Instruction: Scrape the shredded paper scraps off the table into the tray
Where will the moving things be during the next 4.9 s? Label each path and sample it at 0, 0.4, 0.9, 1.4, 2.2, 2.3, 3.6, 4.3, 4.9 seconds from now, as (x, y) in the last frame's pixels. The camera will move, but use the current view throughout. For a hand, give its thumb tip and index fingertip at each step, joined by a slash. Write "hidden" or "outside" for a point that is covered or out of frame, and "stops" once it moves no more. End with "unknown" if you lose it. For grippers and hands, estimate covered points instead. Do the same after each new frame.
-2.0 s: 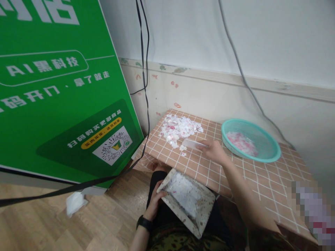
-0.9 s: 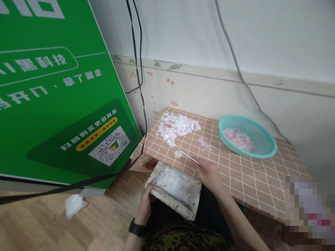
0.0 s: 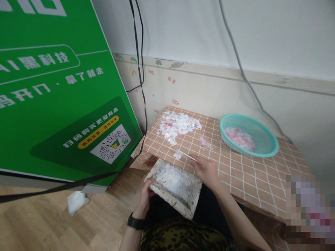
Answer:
white scraper card: (187, 156) (184, 158) (182, 165) (182, 143) (178, 141) (177, 143) (180, 150) (180, 147) (187, 155)
right hand: (192, 161)/(187, 157) (192, 162)/(185, 159) (190, 166)/(185, 166) (187, 145)/(182, 143) (185, 143)/(180, 138) (185, 143)/(180, 139) (187, 150)/(183, 151) (188, 147)/(186, 149) (195, 157)/(191, 158)

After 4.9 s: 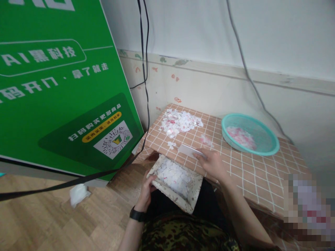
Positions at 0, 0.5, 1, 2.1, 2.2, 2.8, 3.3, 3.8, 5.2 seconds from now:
rectangular woven tray: (175, 181) (175, 181) (174, 181) (171, 178) (172, 178) (172, 178) (168, 177) stops
white scraper card: (189, 151) (189, 152) (189, 152) (187, 154) (187, 153) (190, 148) (178, 146) (177, 145) (173, 158)
left hand: (155, 175)/(155, 171) (155, 175)/(155, 170) (154, 174)/(154, 172) (153, 171)/(153, 167) (153, 171)/(153, 167) (153, 171)/(153, 167) (149, 171)/(149, 166) stops
right hand: (196, 153)/(192, 154) (195, 155)/(190, 154) (195, 155)/(192, 153) (192, 158)/(188, 155) (191, 157)/(187, 154) (196, 150)/(193, 150) (182, 149)/(178, 146) (181, 148)/(177, 146) (178, 161)/(173, 160)

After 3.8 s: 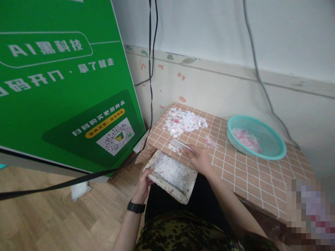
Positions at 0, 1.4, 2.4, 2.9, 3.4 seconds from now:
rectangular woven tray: (171, 176) (170, 175) (171, 176) (177, 184) (184, 187)
white scraper card: (181, 145) (177, 158) (211, 141) (198, 150) (199, 154)
left hand: (152, 170)/(152, 164) (152, 169)/(152, 165) (153, 171)/(152, 166) (160, 182)/(158, 177) (167, 184)/(166, 179)
right hand: (186, 149)/(182, 146) (182, 161)/(177, 160) (215, 141)/(216, 140) (204, 150)/(205, 144) (203, 153)/(205, 146)

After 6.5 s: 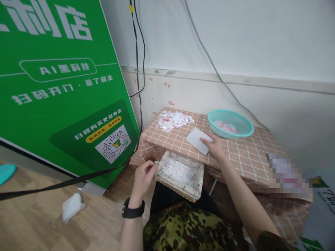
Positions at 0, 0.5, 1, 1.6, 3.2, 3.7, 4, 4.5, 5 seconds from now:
white scraper card: (199, 140) (200, 127) (196, 126) (196, 129) (172, 124) (170, 128) (177, 132) (186, 135) (187, 142)
left hand: (159, 166)/(158, 171) (164, 168)/(162, 164) unknown
right hand: (201, 138)/(202, 135) (205, 127)/(205, 124) (201, 128)/(199, 128) (200, 130)/(198, 130) (177, 124)/(177, 124) (176, 127)/(176, 129) (183, 132)/(183, 133) (188, 134)/(189, 135) (190, 141)/(190, 141)

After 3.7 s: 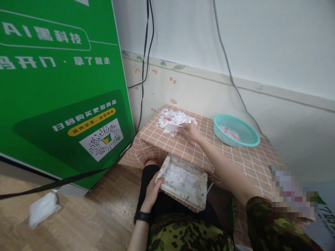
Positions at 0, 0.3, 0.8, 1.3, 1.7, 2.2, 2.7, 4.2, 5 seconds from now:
white scraper card: (173, 128) (180, 133) (191, 138) (192, 147) (193, 149) (192, 148) (191, 147) (189, 146) (187, 146)
right hand: (180, 128)/(179, 130) (187, 134)/(186, 135) (194, 137)/(194, 138) (197, 146)/(195, 146) (197, 149)/(195, 150) (196, 147)/(193, 148) (195, 145)/(193, 147) (193, 146)/(191, 146) (191, 147)/(190, 147)

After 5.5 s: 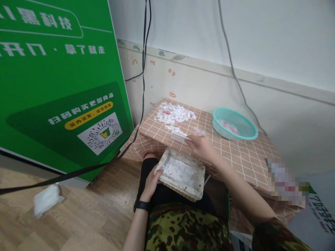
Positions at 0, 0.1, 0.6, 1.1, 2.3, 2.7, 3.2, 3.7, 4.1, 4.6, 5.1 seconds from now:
rectangular woven tray: (181, 174) (181, 174) (181, 174) (181, 174) (180, 173) (180, 174) (179, 176) (180, 174) (180, 173) (171, 171) (173, 172)
white scraper card: (180, 139) (180, 137) (184, 137) (181, 136) (184, 145) (202, 138) (198, 141) (196, 141) (192, 137) (188, 136) (189, 138)
left hand: (161, 169)/(161, 164) (161, 169)/(161, 164) (161, 170)/(161, 164) (161, 170)/(161, 164) (161, 169)/(161, 164) (161, 170)/(161, 165) (161, 170)/(160, 165) (160, 170)/(159, 162) (162, 169)/(161, 161) (151, 170)/(152, 160) (154, 167)/(155, 159)
right hand: (187, 140)/(186, 142) (187, 139)/(185, 141) (194, 137)/(192, 140) (190, 135)/(189, 138) (192, 154)/(187, 148) (207, 144)/(203, 142) (203, 143)/(200, 143) (200, 144)/(197, 143) (196, 140)/(192, 139) (191, 140)/(187, 138) (193, 142)/(188, 138)

